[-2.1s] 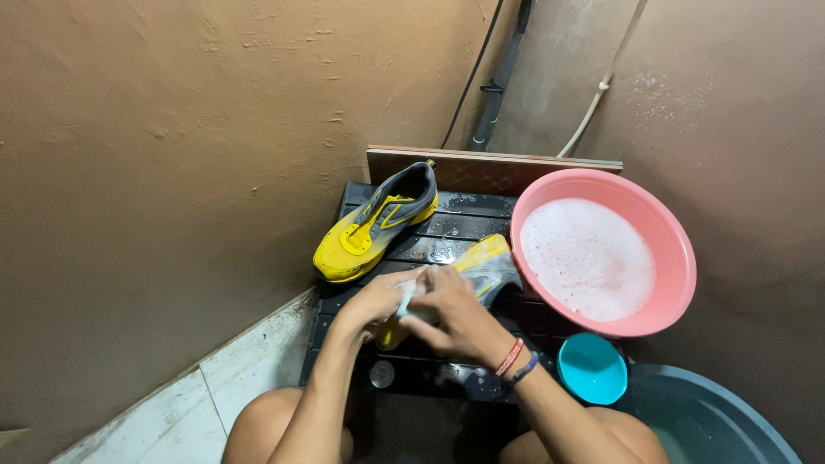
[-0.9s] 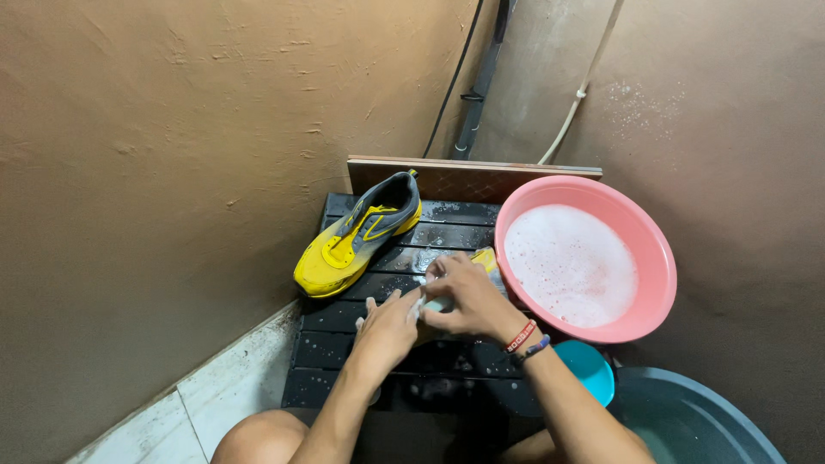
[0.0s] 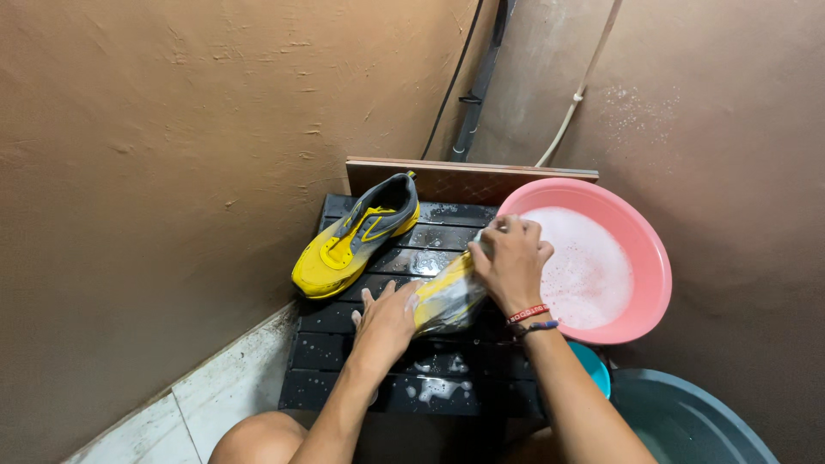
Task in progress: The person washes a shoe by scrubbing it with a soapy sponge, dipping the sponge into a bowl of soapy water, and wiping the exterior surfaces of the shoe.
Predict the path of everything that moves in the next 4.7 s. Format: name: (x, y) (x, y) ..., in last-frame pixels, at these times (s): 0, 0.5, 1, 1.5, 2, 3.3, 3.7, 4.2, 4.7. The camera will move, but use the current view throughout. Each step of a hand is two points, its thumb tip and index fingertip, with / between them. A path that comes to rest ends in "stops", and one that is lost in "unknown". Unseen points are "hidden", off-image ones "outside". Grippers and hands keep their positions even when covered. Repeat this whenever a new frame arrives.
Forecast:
yellow and grey sneaker: (436, 299) (442, 305) (408, 317) (409, 333) (406, 312) (405, 311) (417, 303) (439, 300) (429, 253)
light blue scrub brush: (481, 240) (499, 238) (434, 278) (409, 299) (436, 284) (417, 311) (467, 261) (484, 248) (510, 233)
left hand: (413, 295)/(410, 281) (421, 316)/(422, 295) (382, 325)/(388, 298) (385, 323)/(394, 298) (419, 333)/(396, 287) (400, 349)/(398, 285) (428, 345)/(396, 282) (450, 330)/(433, 255) (443, 290)/(387, 217)
right hand: (473, 246)/(483, 247) (489, 235)/(496, 242) (418, 282)/(428, 278) (397, 312)/(404, 301) (420, 292)/(433, 286) (412, 337)/(416, 326) (450, 263)/(467, 266) (467, 242)/(482, 254) (507, 223)/(513, 242)

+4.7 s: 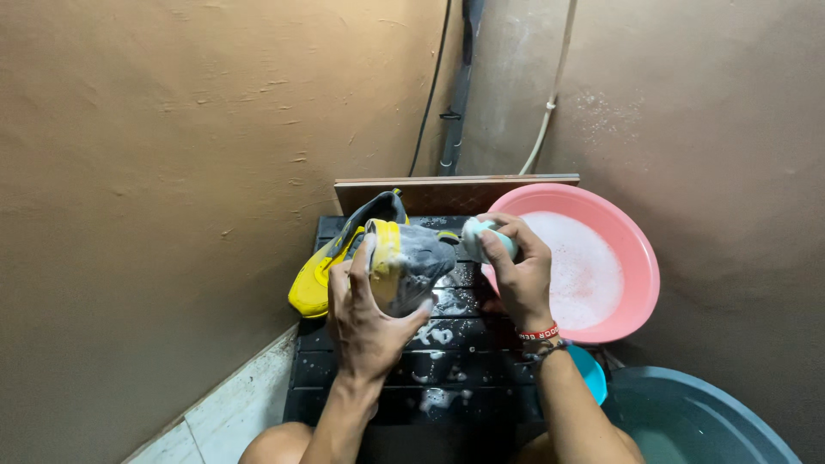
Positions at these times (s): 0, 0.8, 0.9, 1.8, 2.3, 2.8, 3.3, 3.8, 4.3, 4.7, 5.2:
yellow and grey sneaker: (410, 264) (379, 274) (387, 276) (390, 284) (376, 280) (375, 289) (380, 286) (390, 298) (383, 282) (380, 293) (382, 275)
light blue scrub brush: (487, 240) (419, 294) (438, 274) (451, 256) (415, 299) (429, 278) (440, 256) (430, 275) (406, 306) (420, 277) (448, 256)
left hand: (428, 299)/(367, 233) (418, 300)/(362, 265) (413, 304)/(371, 269) (414, 326)/(364, 270) (401, 313)/(356, 269) (397, 324)/(353, 270) (402, 320)/(353, 268) (422, 337)/(379, 278) (422, 329)/(372, 272) (410, 310)/(372, 266) (417, 314)/(348, 255)
right hand: (483, 230)/(491, 248) (396, 307)/(425, 304) (416, 282)/(440, 276) (431, 255)/(448, 242) (393, 309)/(411, 286) (407, 289)/(424, 270) (420, 253)/(444, 255) (403, 275)/(442, 285) (390, 330)/(420, 307) (395, 281)/(422, 270) (422, 257)/(449, 253)

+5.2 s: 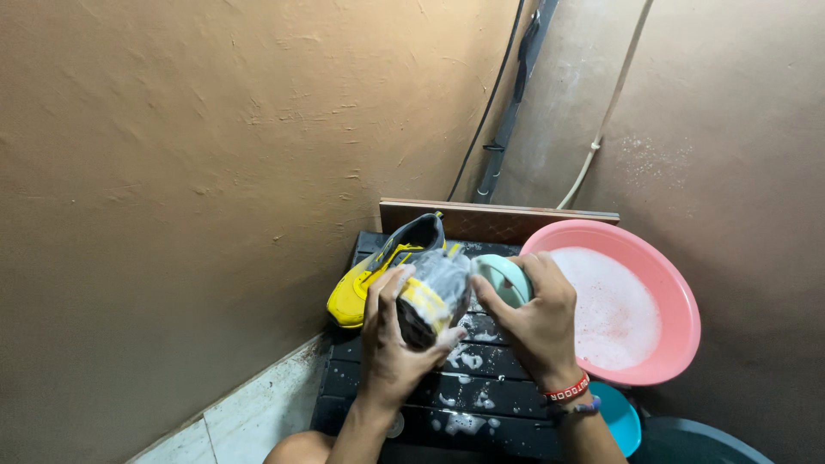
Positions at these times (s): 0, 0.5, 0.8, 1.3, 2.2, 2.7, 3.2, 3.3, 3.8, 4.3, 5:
yellow and grey sneaker: (433, 291) (424, 276) (413, 276) (385, 289) (399, 290) (399, 288) (412, 294) (421, 294) (435, 300) (425, 317) (442, 334)
light blue scrub brush: (500, 280) (476, 289) (466, 288) (469, 292) (452, 296) (466, 302) (483, 296) (478, 303) (481, 301) (454, 326) (474, 303)
left hand: (462, 333)/(404, 269) (413, 301)/(409, 265) (402, 293)/(395, 264) (399, 297)/(345, 267) (411, 305)/(367, 288) (413, 297)/(370, 281) (378, 286)/(381, 256) (394, 292)/(392, 254) (431, 280)/(425, 253) (390, 283)/(423, 266) (410, 289)/(447, 278)
right hand: (475, 278)/(500, 277) (461, 288)/(478, 288) (456, 285)/(470, 293) (459, 282)/(468, 297) (440, 301)/(452, 297) (457, 299)/(464, 298) (477, 288)/(489, 287) (472, 292)/(478, 295) (471, 289)/(480, 290) (437, 330)/(462, 316) (452, 304)/(473, 286)

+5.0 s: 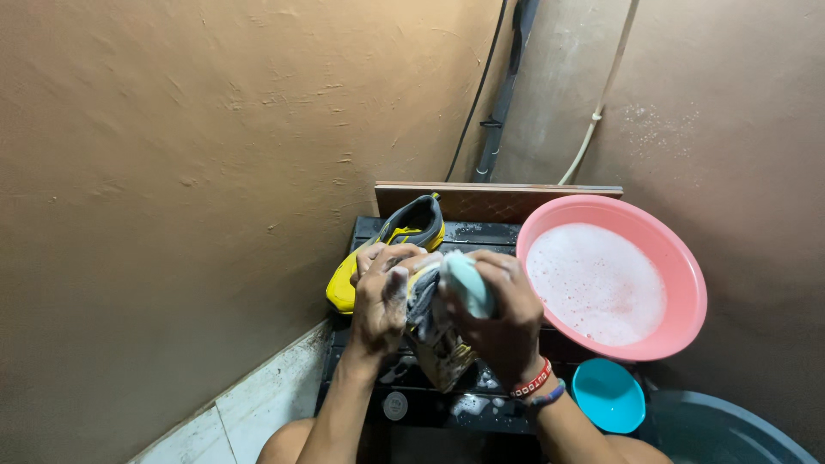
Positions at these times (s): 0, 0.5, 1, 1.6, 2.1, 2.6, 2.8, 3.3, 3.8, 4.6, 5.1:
yellow and grey sneaker: (436, 316) (437, 284) (441, 327) (447, 288) (440, 323) (430, 303) (433, 318) (440, 326) (442, 327) (427, 321) (434, 323)
light blue scrub brush: (467, 284) (429, 325) (460, 290) (437, 339) (466, 291) (444, 328) (457, 303) (477, 290) (468, 306) (447, 315) (466, 295)
left hand: (401, 272)/(441, 259) (405, 270)/(439, 259) (427, 279)/(447, 265) (428, 280)/(458, 269) (409, 267)/(439, 263) (399, 269)/(436, 268) (407, 272)/(436, 267) (424, 278)/(441, 275) (426, 275)/(445, 275) (416, 271)/(423, 268) (413, 269)/(422, 269)
right hand: (445, 285)/(466, 266) (413, 336)/(424, 311) (443, 293)/(462, 275) (425, 331)/(439, 315) (449, 290)/(466, 286) (425, 337)/(441, 322) (439, 301)/(456, 301) (457, 290)/(475, 287) (441, 319)/(466, 306) (427, 319)/(451, 320) (450, 292)/(472, 300)

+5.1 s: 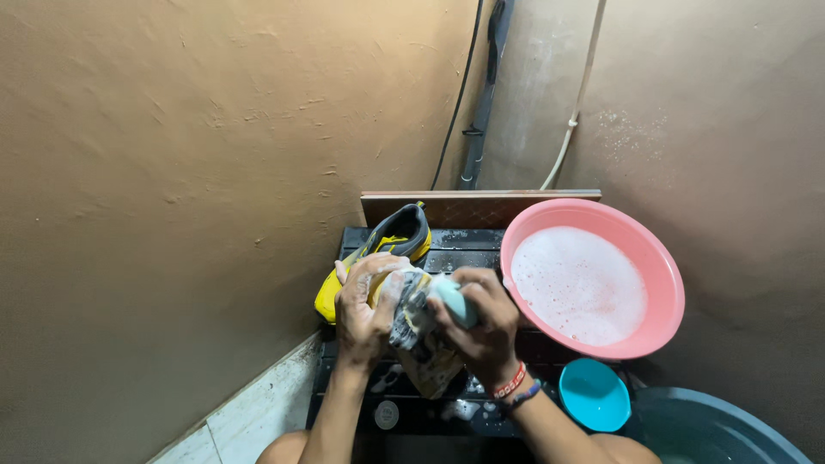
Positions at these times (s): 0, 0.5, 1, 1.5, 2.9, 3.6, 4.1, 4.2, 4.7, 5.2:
yellow and grey sneaker: (420, 329) (418, 333) (418, 329) (414, 329) (407, 293) (410, 294) (414, 289) (415, 305) (409, 318) (403, 308)
light blue scrub brush: (451, 300) (440, 308) (443, 299) (439, 312) (420, 320) (422, 323) (424, 315) (423, 343) (439, 330) (419, 355)
right hand: (435, 298)/(457, 305) (421, 311)/(447, 314) (424, 297)/(448, 308) (419, 311)/(444, 319) (403, 319)/(420, 317) (407, 322)/(427, 328) (409, 316)/(427, 316) (409, 346)/(436, 351) (424, 330)/(440, 328) (400, 361)/(432, 362)

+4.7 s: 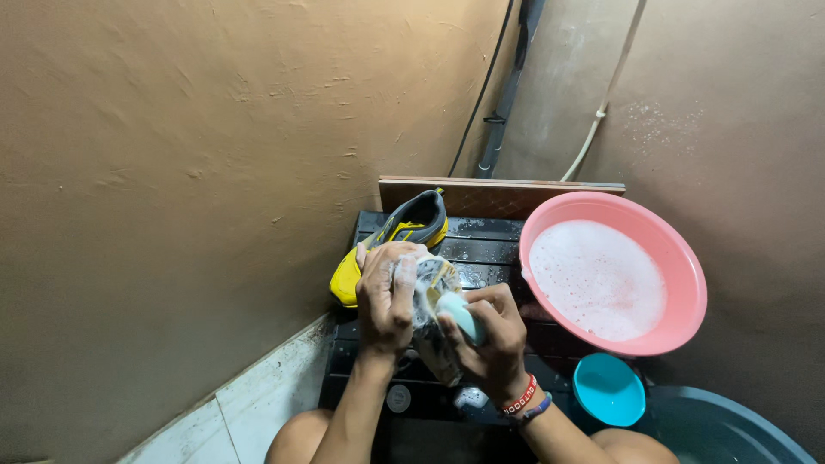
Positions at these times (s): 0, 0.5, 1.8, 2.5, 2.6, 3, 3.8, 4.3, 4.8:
light blue scrub brush: (459, 317) (437, 342) (443, 316) (527, 278) (517, 283) (479, 287) (487, 266) (489, 266) (485, 277)
left hand: (406, 264)/(427, 264) (416, 257)/(413, 256) (418, 259)/(403, 249) (433, 276)/(409, 223) (433, 280)/(414, 228) (440, 280)/(424, 236) (450, 283)/(433, 244) stops
right hand: (445, 317)/(460, 315) (418, 347)/(449, 349) (431, 319)/(457, 322) (512, 263)/(523, 272) (503, 271)/(511, 277) (474, 272)/(472, 274) (481, 258)/(489, 245) (483, 256)/(491, 260) (478, 266)/(482, 268)

